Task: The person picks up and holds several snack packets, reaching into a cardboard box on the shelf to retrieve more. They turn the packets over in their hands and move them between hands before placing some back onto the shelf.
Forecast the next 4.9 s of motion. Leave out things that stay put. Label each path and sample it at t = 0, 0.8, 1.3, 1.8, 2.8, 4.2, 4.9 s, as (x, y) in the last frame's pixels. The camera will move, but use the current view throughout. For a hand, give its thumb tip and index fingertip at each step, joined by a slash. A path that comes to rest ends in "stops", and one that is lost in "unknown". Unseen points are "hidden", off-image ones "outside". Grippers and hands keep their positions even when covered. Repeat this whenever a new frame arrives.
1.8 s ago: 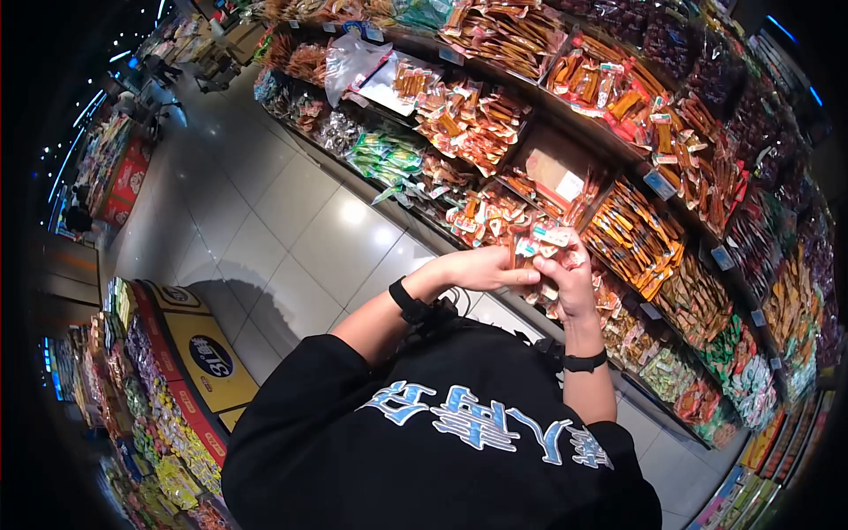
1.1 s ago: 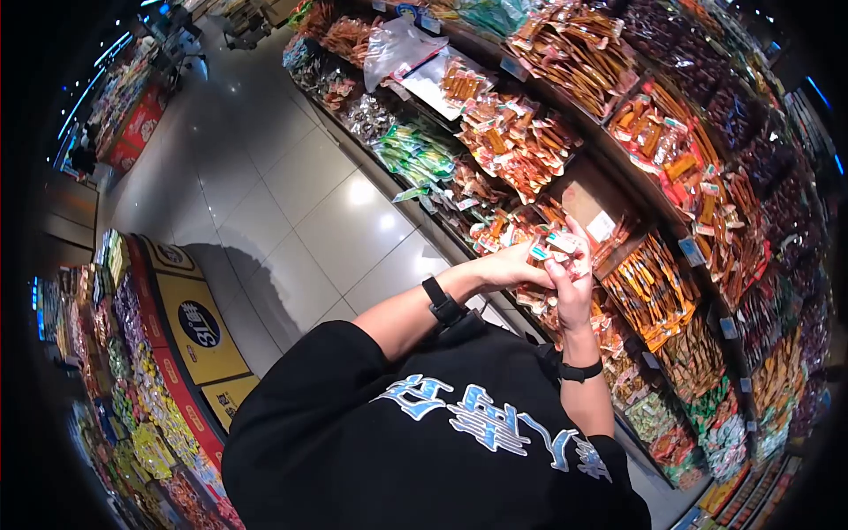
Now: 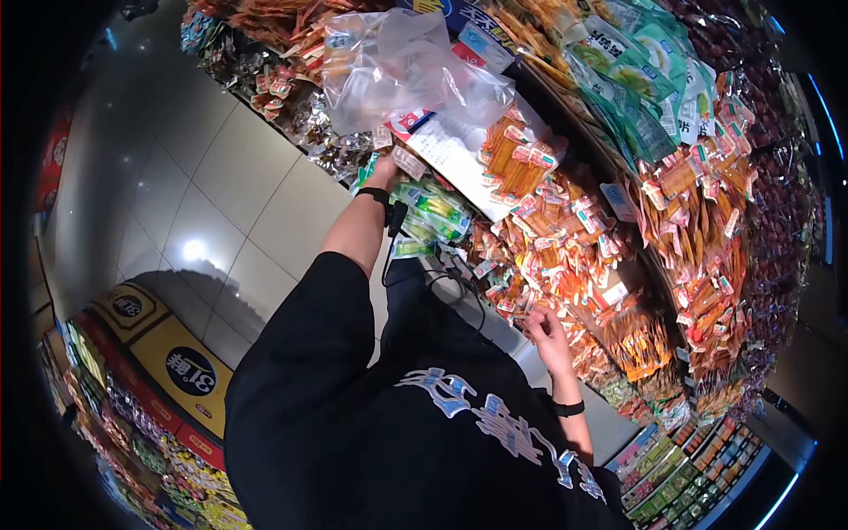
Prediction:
small bunch of orange snack packets: hidden hidden hidden hidden (629, 310) (614, 372) (610, 390)
bunch of brown snack packets with white and teal labels: hidden hidden hidden hidden hidden (655, 371) (619, 309)
left hand: (400, 149)/(401, 154) (401, 152)/(405, 149) (375, 157)/(386, 160) (377, 168)/(381, 177) (415, 247)/(414, 245) (613, 377)/(612, 364) (614, 403)/(608, 382)
right hand: (529, 321)/(532, 309) (518, 327)/(524, 315) (525, 327)/(530, 317) (528, 332)/(534, 321) (611, 323)/(617, 327) (617, 384)/(618, 363) (600, 308)/(602, 300)

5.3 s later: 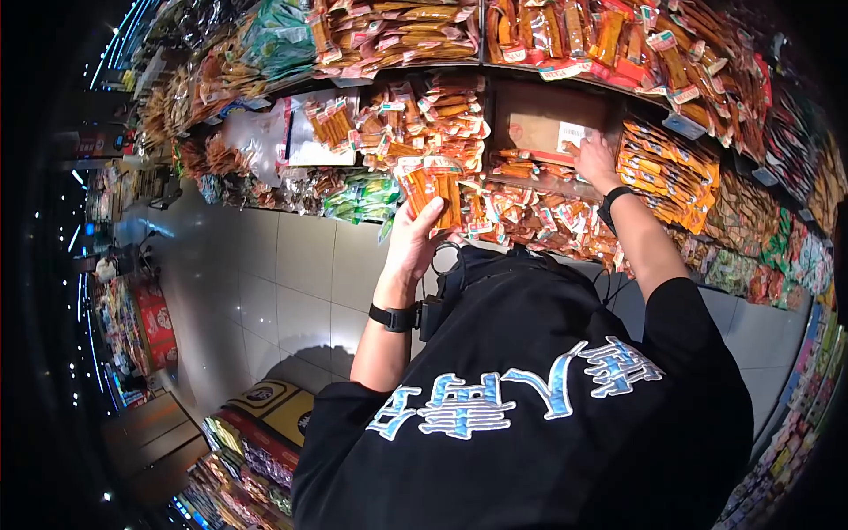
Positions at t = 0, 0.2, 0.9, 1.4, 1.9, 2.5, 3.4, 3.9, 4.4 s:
small bunch of orange snack packets: (431, 192) (435, 193) (441, 188) (471, 183) (398, 200) (322, 280) (298, 347) (306, 350) (320, 354)
bunch of brown snack packets with white and teal labels: (578, 148) (572, 155) (560, 149) (532, 210) (528, 204) (381, 315) (336, 381) (354, 361) (340, 374)
left hand: (435, 198)/(447, 190) (444, 201)/(451, 192) (457, 200)/(460, 189) (490, 207)/(489, 180) (424, 214)/(411, 186) (346, 295)/(334, 260) (320, 371)/(317, 334) (315, 367)/(320, 345) (339, 375)/(327, 349)
right hand: (580, 156)/(584, 146) (578, 161)/(581, 147) (569, 148)/(565, 146) (531, 195)/(532, 185) (551, 212)/(544, 184) (419, 318)/(405, 320) (340, 374)/(342, 344) (347, 350)/(345, 332) (336, 358)/(332, 345)

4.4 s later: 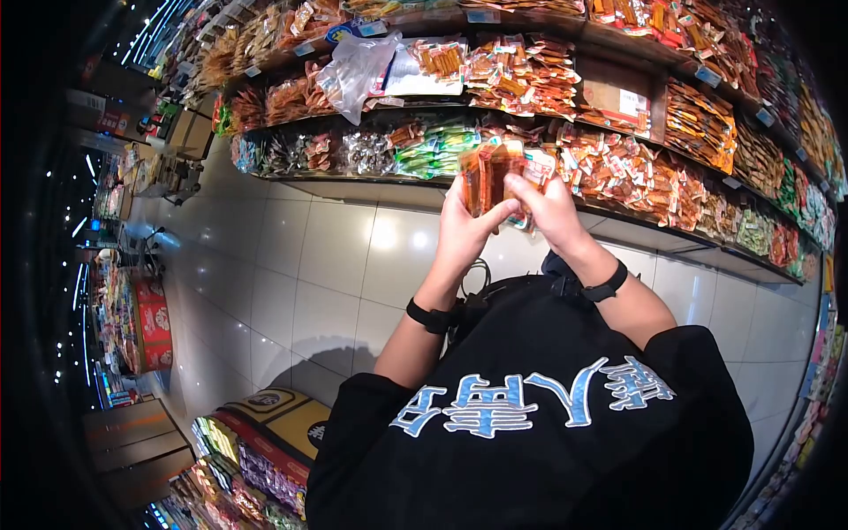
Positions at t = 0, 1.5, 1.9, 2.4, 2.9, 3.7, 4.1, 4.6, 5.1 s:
small bunch of orange snack packets: (488, 179) (492, 191) (517, 181) (506, 122) (533, 75) hidden hidden hidden hidden
bunch of brown snack packets with white and teal labels: (533, 179) (551, 166) (571, 157) (580, 130) (611, 70) (605, 78) (587, 96) (522, 102) (381, 149)
left hand: (513, 202)/(495, 177) (515, 196)/(495, 180) (535, 197)/(526, 166) (526, 136)/(533, 129) (529, 83)/(525, 84) (577, 69)/(583, 72) (583, 81)/(575, 81) (531, 96)/(522, 88) (380, 139)/(382, 141)
right hand: (510, 181)/(503, 171) (546, 169)/(537, 154) (556, 161)/(550, 146) (578, 134)/(570, 122) (610, 70)/(601, 59) (612, 88)/(598, 73) (588, 80)/(572, 77) (513, 75)/(499, 81) (447, 115)/(449, 120)

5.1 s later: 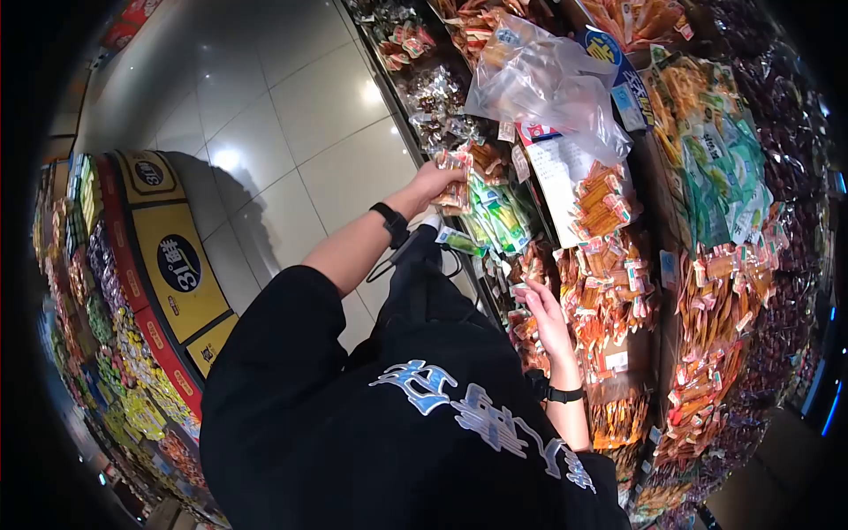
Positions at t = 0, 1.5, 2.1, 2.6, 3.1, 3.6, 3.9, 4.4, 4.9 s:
bunch of brown snack packets with white and teal labels: (453, 182) hidden hidden hidden hidden hidden hidden hidden (486, 164)
bunch of orange snack packets with red tops: hidden hidden (596, 350) (591, 339) (597, 342) (627, 393) (613, 434) (593, 440) (493, 446)
left hand: (465, 176)/(463, 173) (507, 231)/(508, 232) (532, 337)/(534, 332) (524, 353)/(524, 348) (530, 356)/(530, 350) (571, 398)/(573, 383) (609, 440)/(619, 410) (605, 424)/(612, 418) (497, 436)/(506, 420)
right hand: (530, 295)/(527, 281) (563, 370)/(565, 358) (588, 361)/(605, 346) (589, 349)/(600, 339) (594, 353)/(605, 345) (615, 401)/(618, 389) (607, 447)/(611, 429) (593, 451)/(592, 442) (503, 460)/(496, 444)

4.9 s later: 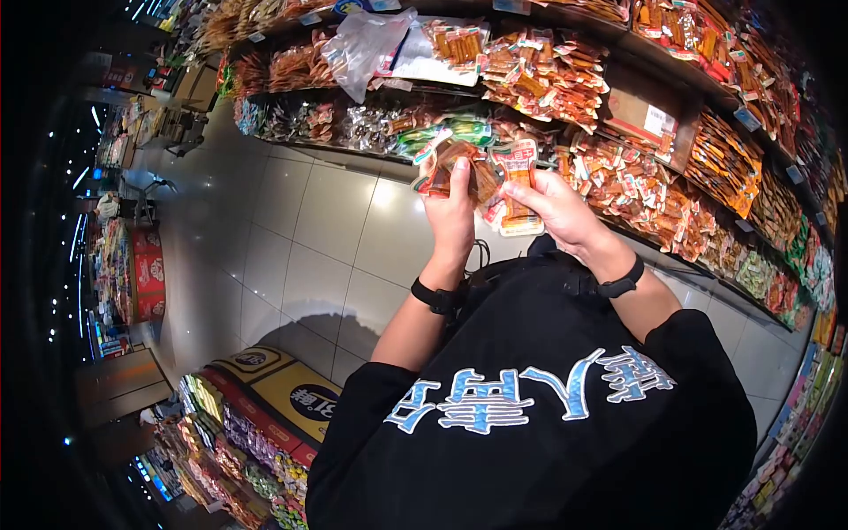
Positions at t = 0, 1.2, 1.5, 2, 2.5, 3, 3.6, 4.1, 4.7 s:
bunch of orange snack packets with red tops: (480, 178) (455, 245) (474, 257) (447, 290) (407, 280) (404, 282) (529, 262) (646, 217) (652, 187)
left hand: (460, 160)/(454, 145) (434, 267)/(430, 229) (447, 274)/(464, 258) (393, 267)/(426, 259) (365, 252)/(378, 229) (342, 275)/(368, 252) (526, 271)/(537, 257) (654, 239)/(648, 221) (661, 182)/(654, 180)
right hand: (510, 183)/(493, 182) (505, 235)/(474, 214) (518, 239)/(491, 226) (476, 283)/(457, 265) (417, 285)/(410, 263) (432, 275)/(419, 252) (525, 293)/(549, 250) (639, 250)/(663, 216) (673, 182)/(665, 179)

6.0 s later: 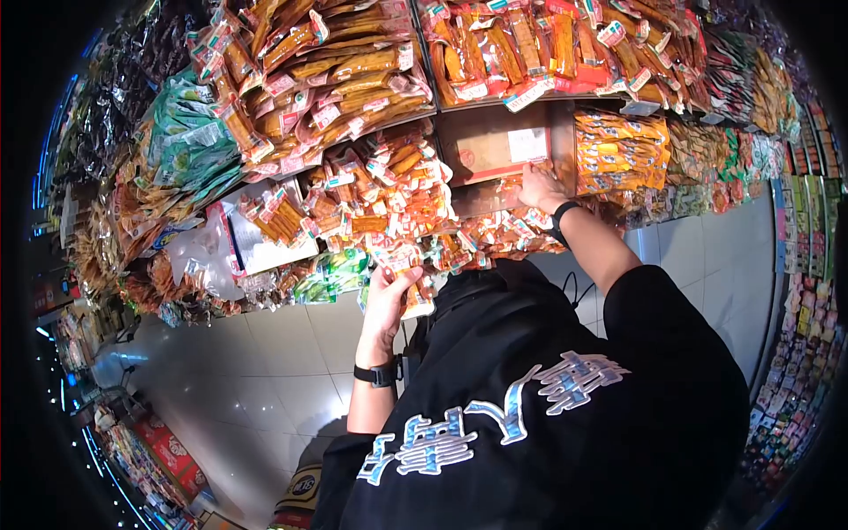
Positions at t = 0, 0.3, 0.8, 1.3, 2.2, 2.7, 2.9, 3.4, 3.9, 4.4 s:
bunch of orange snack packets with red tops: (404, 276) (407, 279) (403, 278) (397, 282) (393, 285) (402, 292) (409, 285) (434, 276) (473, 236) (490, 184)
few clear orange snack packets: (514, 189) (512, 190) (507, 193) (514, 193) (515, 187) (509, 191) (513, 191) (518, 195) (563, 198) (625, 225)
left hand: (414, 268)/(416, 260) (409, 270)/(409, 263) (407, 270)/(409, 263) (401, 271)/(400, 264) (403, 280)/(403, 274) (409, 279)/(407, 271) (421, 277)/(419, 266) (445, 271)/(442, 259) (486, 243)/(470, 230) (498, 196)/(479, 170)
right hand: (516, 186)/(529, 166) (504, 188)/(524, 180) (512, 193)/(520, 177) (516, 198)/(529, 186) (514, 187)/(520, 175) (516, 196)/(517, 187) (517, 200)/(520, 185) (533, 210)/(523, 180) (565, 215)/(563, 181) (617, 248)/(619, 215)

